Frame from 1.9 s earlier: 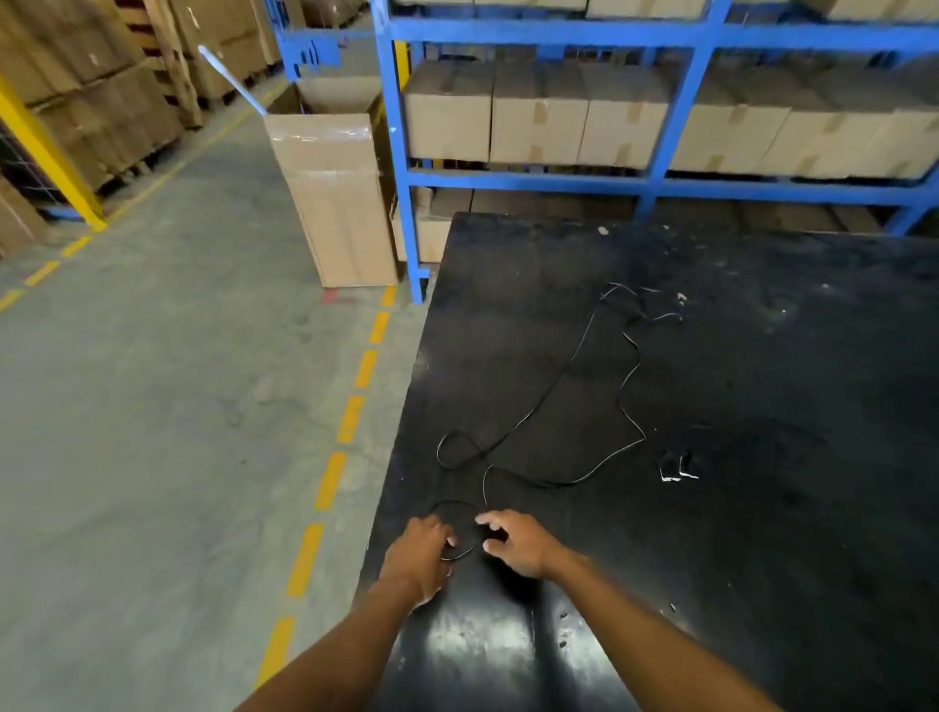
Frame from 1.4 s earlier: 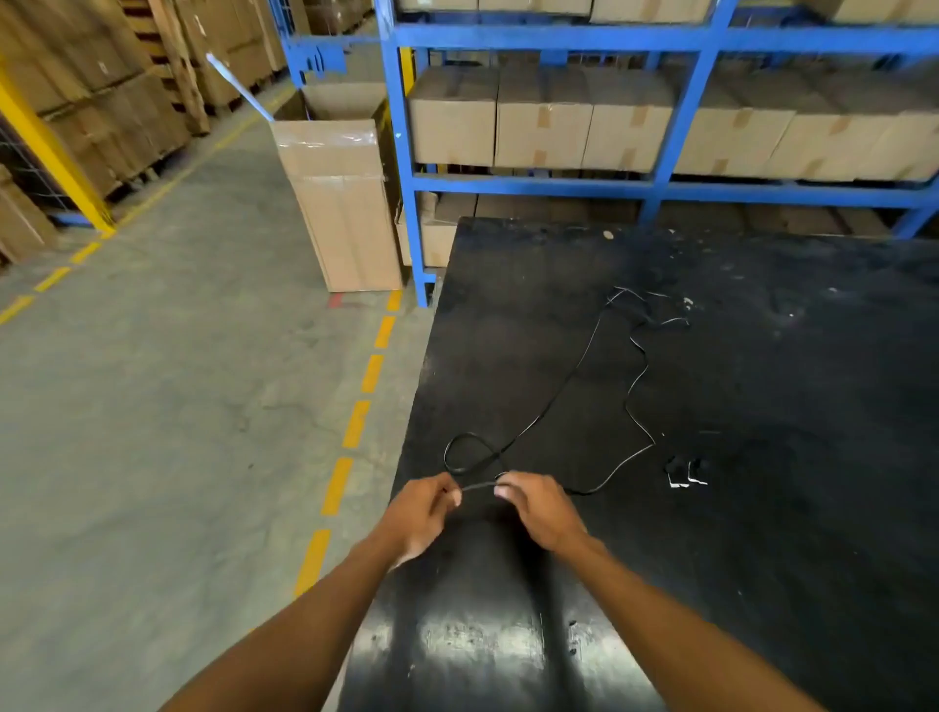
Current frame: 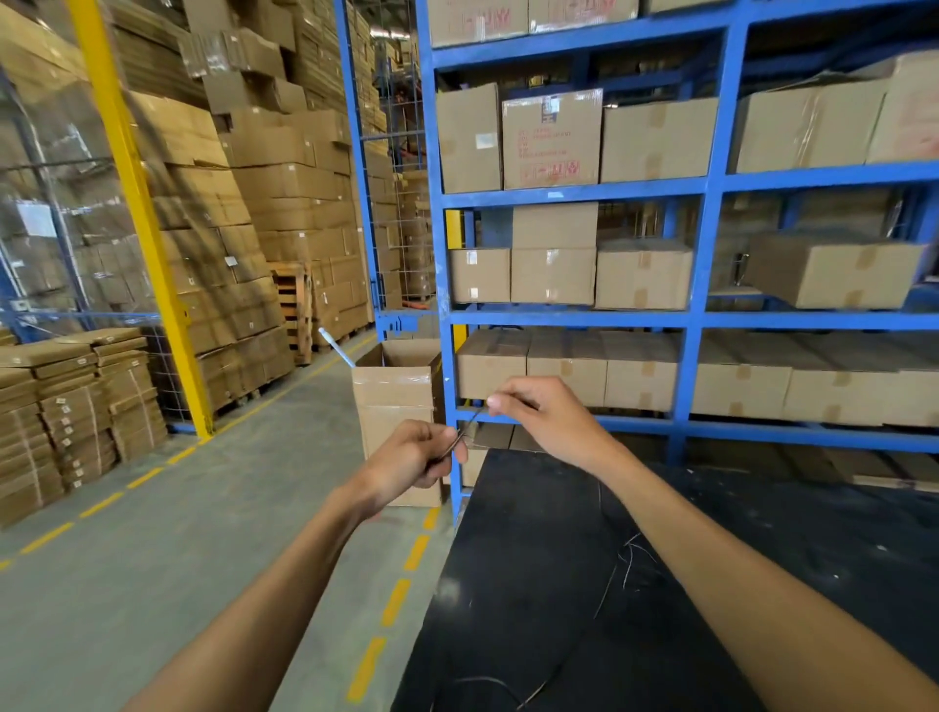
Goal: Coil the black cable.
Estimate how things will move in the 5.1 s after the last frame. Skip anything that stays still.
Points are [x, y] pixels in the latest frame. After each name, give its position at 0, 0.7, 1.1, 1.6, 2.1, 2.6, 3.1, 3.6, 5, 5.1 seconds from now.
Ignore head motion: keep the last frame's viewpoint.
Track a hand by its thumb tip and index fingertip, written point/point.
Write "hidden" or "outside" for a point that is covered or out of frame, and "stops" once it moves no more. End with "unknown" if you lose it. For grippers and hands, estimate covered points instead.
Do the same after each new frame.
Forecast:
black cable: [602, 565] [585, 564] [586, 582] [622, 572] [565, 596] [602, 574] [552, 595] [530, 533] [365, 486] [359, 466]
left hand: [454, 428]/[466, 461] [456, 361]/[481, 368] [441, 358]/[460, 345] [476, 413]/[490, 436] [459, 354]/[487, 361] [464, 411]/[478, 441] [443, 332]/[468, 327] [440, 393]/[444, 430] [314, 323]/[329, 314] [319, 326]/[340, 318]
right hand: [485, 399]/[482, 412] [481, 443]/[475, 467] [467, 473]/[461, 498] [516, 377]/[513, 386] [473, 476]/[463, 503] [507, 398]/[504, 409] [456, 469]/[445, 502] [486, 369]/[481, 376] [372, 522]/[374, 558] [369, 519]/[372, 553]

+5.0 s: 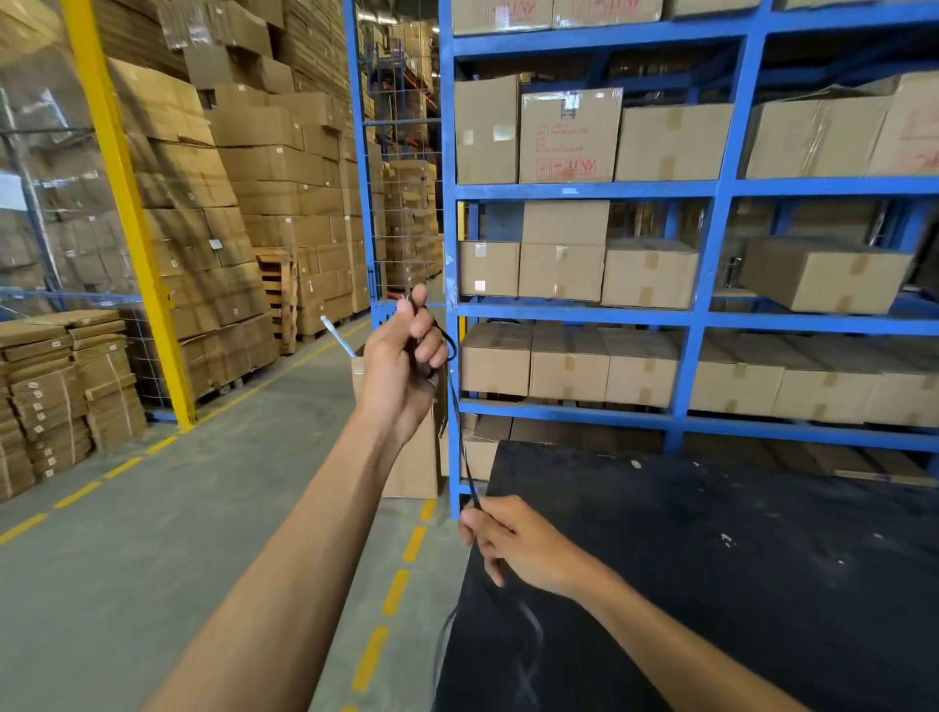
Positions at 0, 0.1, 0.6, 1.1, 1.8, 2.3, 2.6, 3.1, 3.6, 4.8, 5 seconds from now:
black cable: [467, 470] [460, 450] [473, 415] [447, 386] [466, 416] [424, 392] [449, 435] [433, 383] [455, 434] [501, 443] [507, 415]
left hand: [416, 306]/[437, 297] [419, 309]/[439, 302] [463, 404]/[482, 442] [435, 320]/[467, 320] [460, 385]/[471, 416] [444, 386]/[455, 398] [450, 407]/[472, 440] [417, 335]/[447, 321] [460, 432]/[466, 458] [500, 405]/[514, 455] [489, 361]/[509, 412]
right hand: [465, 506]/[469, 541] [468, 503]/[470, 536] [531, 361]/[520, 386] [455, 479]/[446, 518] [510, 388]/[501, 420] [435, 466]/[441, 500] [502, 388]/[495, 393] [455, 490]/[456, 523] [509, 408]/[506, 442] [553, 386]/[546, 410] [552, 418]/[543, 453]

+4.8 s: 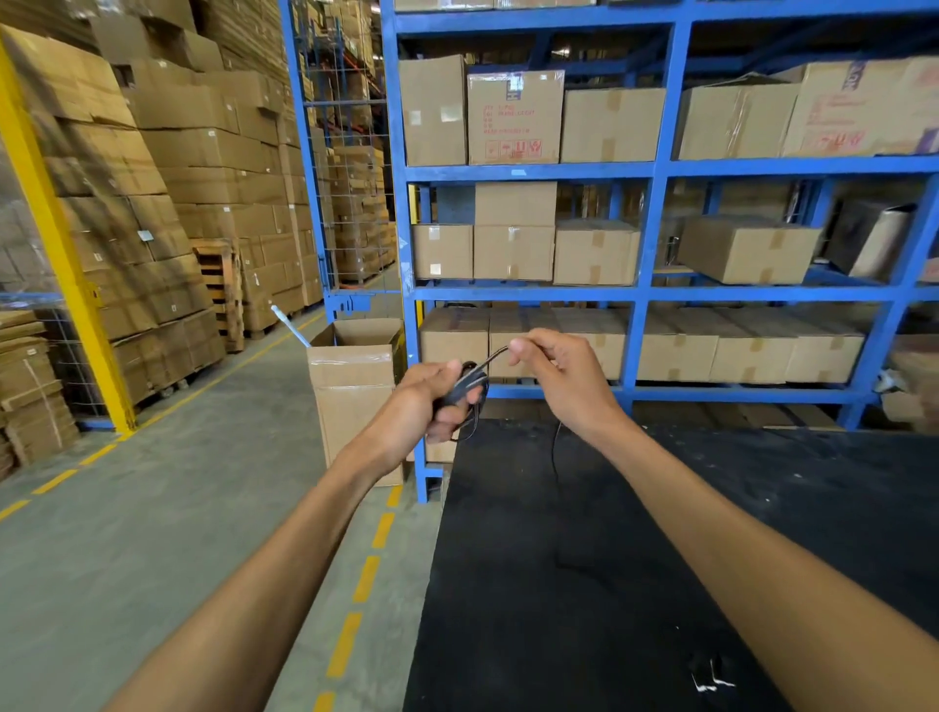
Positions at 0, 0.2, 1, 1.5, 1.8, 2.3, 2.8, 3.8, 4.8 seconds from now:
black cable: [467, 393] [470, 367] [509, 386] [546, 322] [598, 351] [698, 373] [629, 346] [668, 372] [677, 359]
left hand: [464, 358]/[479, 401] [451, 313]/[473, 357] [513, 362]/[530, 400] [534, 294]/[570, 299] [599, 353]/[615, 356] [708, 337]/[738, 363] [604, 307]/[632, 317] [656, 340]/[681, 378] [684, 327]/[693, 371]
right hand: [512, 339]/[506, 361] [512, 371]/[505, 404] [547, 345]/[554, 370] [564, 432]/[573, 467] [621, 397]/[621, 421] [737, 312]/[727, 343] [653, 411]/[634, 420] [672, 359]/[671, 349] [684, 357]/[680, 348]

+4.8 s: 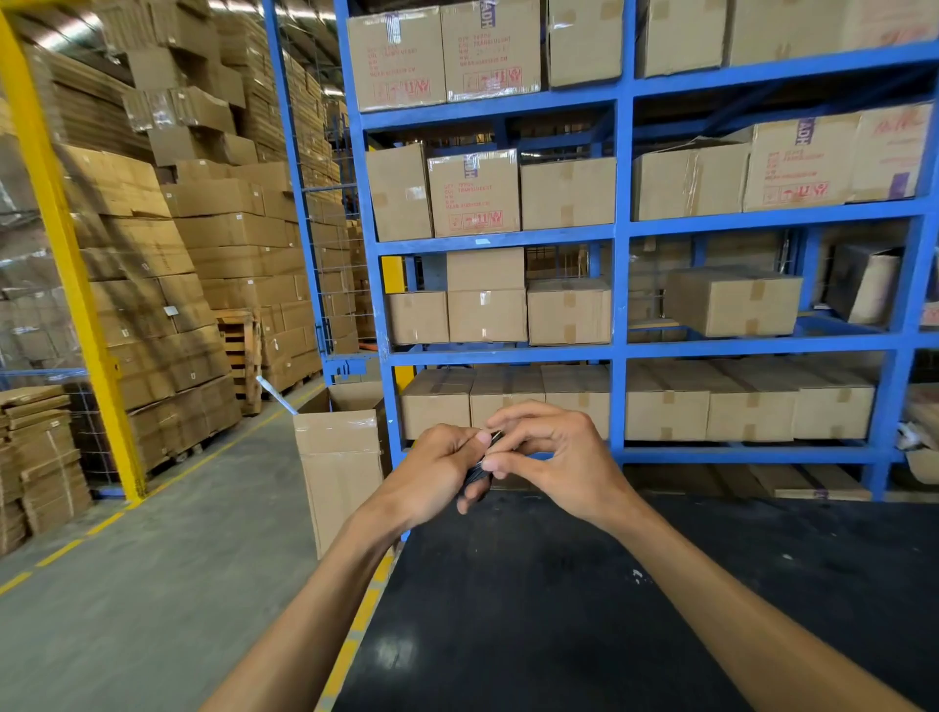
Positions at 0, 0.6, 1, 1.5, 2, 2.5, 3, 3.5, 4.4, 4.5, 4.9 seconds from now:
black cable: [480, 462] [475, 436] [484, 444] [481, 448] [495, 453] [500, 463] [499, 454] [506, 455] [534, 521] [538, 537] [547, 612]
left hand: [490, 427]/[497, 476] [468, 388]/[471, 423] [480, 403]/[477, 416] [469, 395]/[470, 408] [484, 411]/[506, 419] [489, 451]/[476, 459] [490, 436]/[491, 453] [492, 434]/[495, 445] [525, 495]/[529, 510] [529, 512]/[530, 529] [538, 590]/[532, 603]
right hand: [486, 460]/[483, 451] [486, 428]/[487, 423] [490, 416]/[500, 425] [480, 443]/[485, 407] [505, 431]/[506, 419] [502, 443]/[504, 432] [502, 447]/[514, 418] [511, 457]/[514, 433] [541, 519]/[537, 492] [546, 534]/[541, 507] [595, 648]/[593, 646]

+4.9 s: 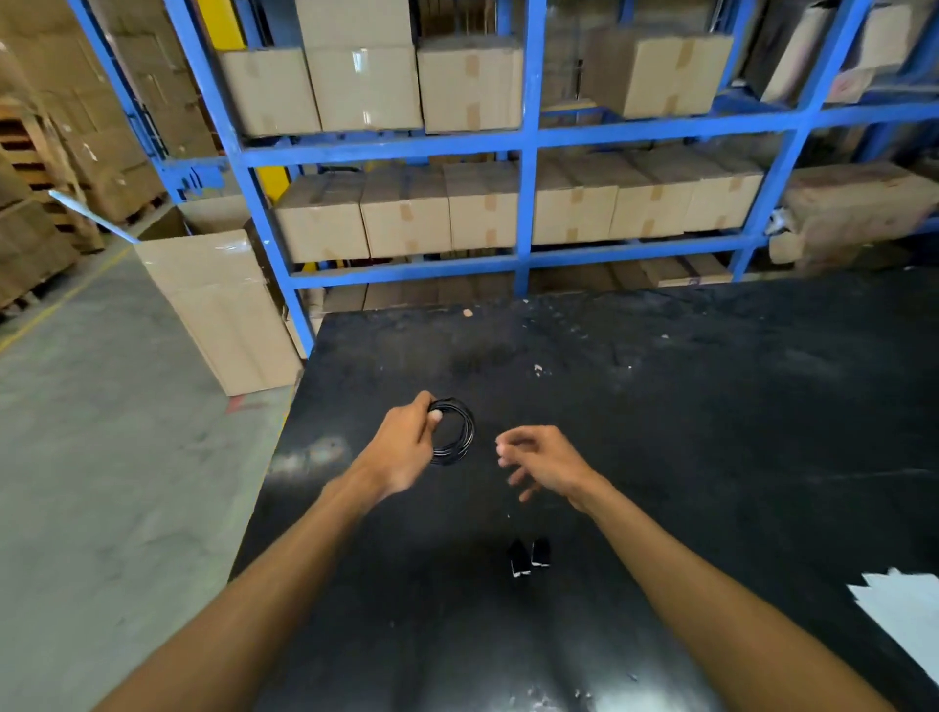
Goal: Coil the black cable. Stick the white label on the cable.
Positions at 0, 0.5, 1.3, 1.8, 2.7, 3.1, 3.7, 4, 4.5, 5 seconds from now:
black cable: [448, 429] [464, 506] [484, 527] [492, 537] [501, 541] [496, 537] [492, 476] [488, 455] [478, 433] [472, 424]
white label with black back: [540, 553] [540, 552] [552, 562] [553, 567] [555, 571] [564, 547] [534, 455] [510, 425] [497, 403] [495, 392]
left hand: [437, 409]/[432, 423] [456, 486]/[450, 499] [475, 508]/[472, 521] [484, 518]/[481, 531] [494, 520]/[489, 535] [488, 514]/[482, 530] [486, 449]/[483, 469] [482, 426]/[480, 445] [467, 405]/[468, 423] [463, 397]/[467, 417]
right hand: [498, 450]/[496, 448] [555, 562]/[528, 540] [568, 567]/[545, 550] [575, 566]/[562, 564] [574, 570]/[555, 575] [580, 564]/[569, 558] [535, 453]/[544, 413] [508, 417]/[516, 375] [490, 391]/[489, 362] [490, 385]/[492, 352]

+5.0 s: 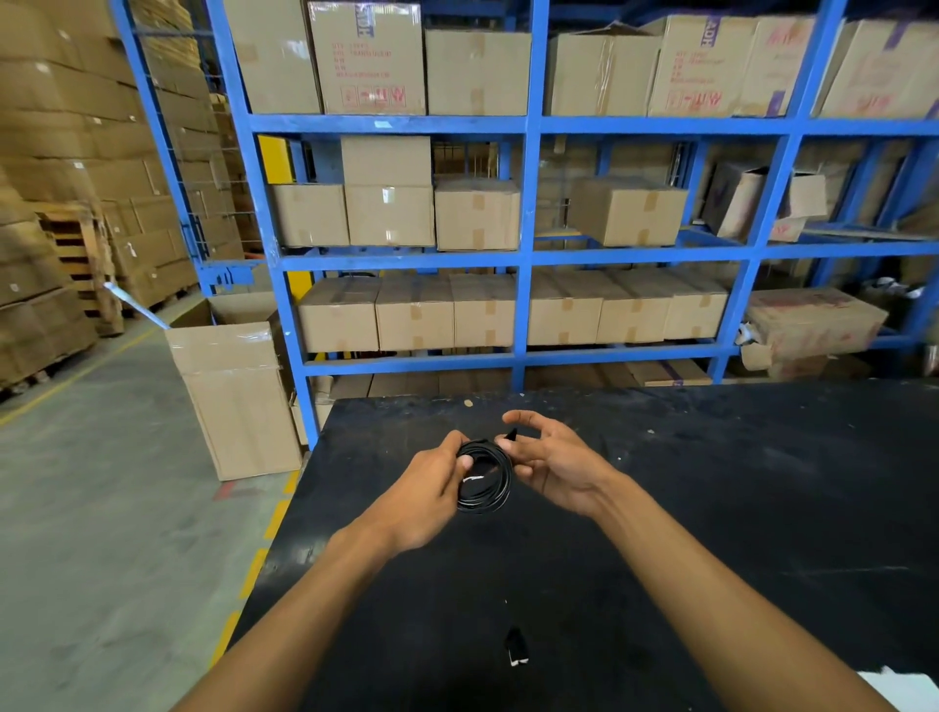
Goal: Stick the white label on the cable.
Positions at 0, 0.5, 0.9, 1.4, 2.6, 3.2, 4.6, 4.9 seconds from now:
black cable: [481, 476] [490, 470] [489, 477] [484, 479] [477, 486] [470, 499] [469, 471] [474, 498]
white label with black back: [502, 445] [504, 442] [503, 437] [488, 447] [485, 450] [478, 468] [500, 476] [496, 523]
left hand: [474, 453]/[477, 469] [486, 463]/[483, 465] [493, 456]/[477, 471] [487, 449]/[471, 470] [471, 461]/[462, 476] [465, 474]/[452, 490] [461, 465]/[466, 469] [465, 485]/[468, 496]
right hand: [496, 446]/[496, 422] [505, 447]/[502, 423] [495, 436]/[498, 416] [490, 456]/[488, 430] [478, 448]/[475, 437] [477, 466]/[479, 466] [493, 478]/[498, 477] [492, 495]/[491, 482]

